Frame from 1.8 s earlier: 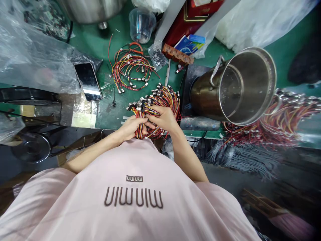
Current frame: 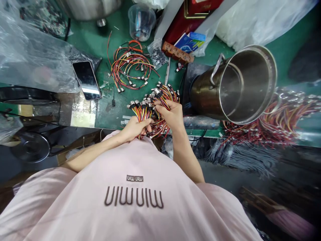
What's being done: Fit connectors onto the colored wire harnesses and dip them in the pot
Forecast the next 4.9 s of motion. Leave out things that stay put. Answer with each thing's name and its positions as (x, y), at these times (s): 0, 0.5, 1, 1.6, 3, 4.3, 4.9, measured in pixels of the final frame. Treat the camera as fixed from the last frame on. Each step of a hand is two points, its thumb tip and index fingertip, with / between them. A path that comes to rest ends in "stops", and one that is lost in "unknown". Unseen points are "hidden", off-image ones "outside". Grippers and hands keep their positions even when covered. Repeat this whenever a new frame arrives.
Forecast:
bundle of red, yellow and black wire harnesses: (141, 116) (142, 116) (137, 114) (137, 113) (137, 105) outside (282, 79)
left hand: (152, 119)/(153, 125) (152, 119)/(154, 124) (148, 112)/(150, 117) (148, 107)/(146, 116) (142, 90)/(145, 101) (146, 114)/(143, 114) (131, 112)/(127, 113)
right hand: (155, 105)/(153, 105) (151, 110)/(151, 110) (160, 100)/(158, 108) (137, 112)/(144, 107) (132, 121)/(136, 108) outside (265, 88)/(279, 89)

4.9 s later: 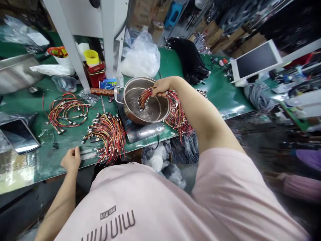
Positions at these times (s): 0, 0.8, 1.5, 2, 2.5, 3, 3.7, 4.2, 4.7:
bundle of red, yellow and black wire harnesses: (152, 92) (151, 98) (148, 98) stops
right hand: (150, 99)/(155, 97) (151, 105)/(156, 102) (152, 102)/(151, 98) (151, 103)/(153, 100) (151, 103)/(152, 100) (151, 103)/(153, 100) (150, 104)/(151, 101) (148, 100)/(143, 90) (148, 102)/(144, 92)

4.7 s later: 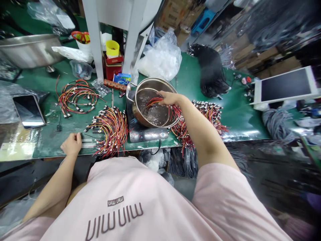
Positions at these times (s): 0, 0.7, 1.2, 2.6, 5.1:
bundle of red, yellow and black wire harnesses: (159, 100) (162, 98) (162, 100) (178, 81) hidden
left hand: (80, 134)/(77, 136) (79, 134)/(77, 136) (80, 133)/(77, 135) (82, 138)/(81, 140) (84, 139)/(83, 141)
right hand: (159, 104)/(157, 93) (163, 102)/(161, 92) (163, 105)/(161, 96) (183, 85)/(179, 80) unknown

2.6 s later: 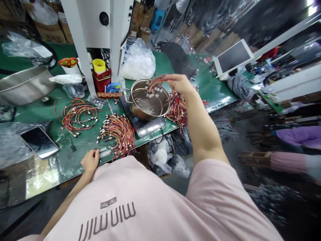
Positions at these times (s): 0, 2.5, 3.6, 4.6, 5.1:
bundle of red, yellow and black wire harnesses: (163, 80) hidden (252, 116) (235, 87) (211, 99)

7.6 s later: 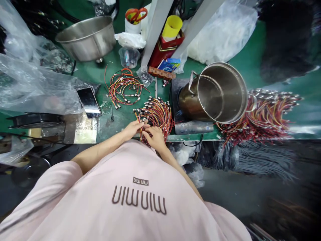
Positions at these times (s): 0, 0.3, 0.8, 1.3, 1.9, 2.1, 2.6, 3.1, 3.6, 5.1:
small bundle of red, yellow and black wire harnesses: (142, 131) (145, 131) (142, 129) (138, 126) (137, 125) (137, 125) (137, 128) (135, 129) (134, 129) (134, 126)
left hand: (147, 123)/(148, 123) (151, 128)/(151, 131) (148, 130)/(147, 127) (137, 119)/(138, 116) (135, 116)/(134, 119) (134, 115)/(134, 118) (133, 117)/(136, 118) (132, 118)/(135, 119) (132, 118)/(134, 119) (134, 117)/(135, 116)
right hand: (143, 132)/(145, 132) (151, 121)/(150, 121) (142, 120)/(143, 124) (139, 117)/(138, 121) (136, 117)/(137, 123) (134, 120)/(132, 121) (151, 116)/(152, 118) (149, 115)/(149, 118) (145, 119)/(146, 116) (135, 123)/(135, 118)

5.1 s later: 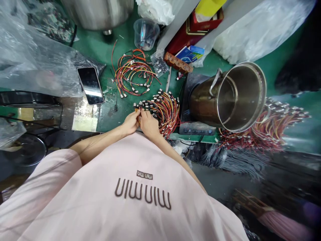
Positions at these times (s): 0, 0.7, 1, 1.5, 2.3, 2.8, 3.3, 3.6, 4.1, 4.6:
right hand: (141, 117)/(141, 111) (142, 118)/(138, 119) (145, 113)/(142, 114) (145, 110)/(142, 104) (148, 108)/(141, 101) (147, 109)/(144, 104) (145, 109)/(144, 103) (158, 113)/(154, 113) (162, 104)/(161, 106) (154, 106)/(155, 102)

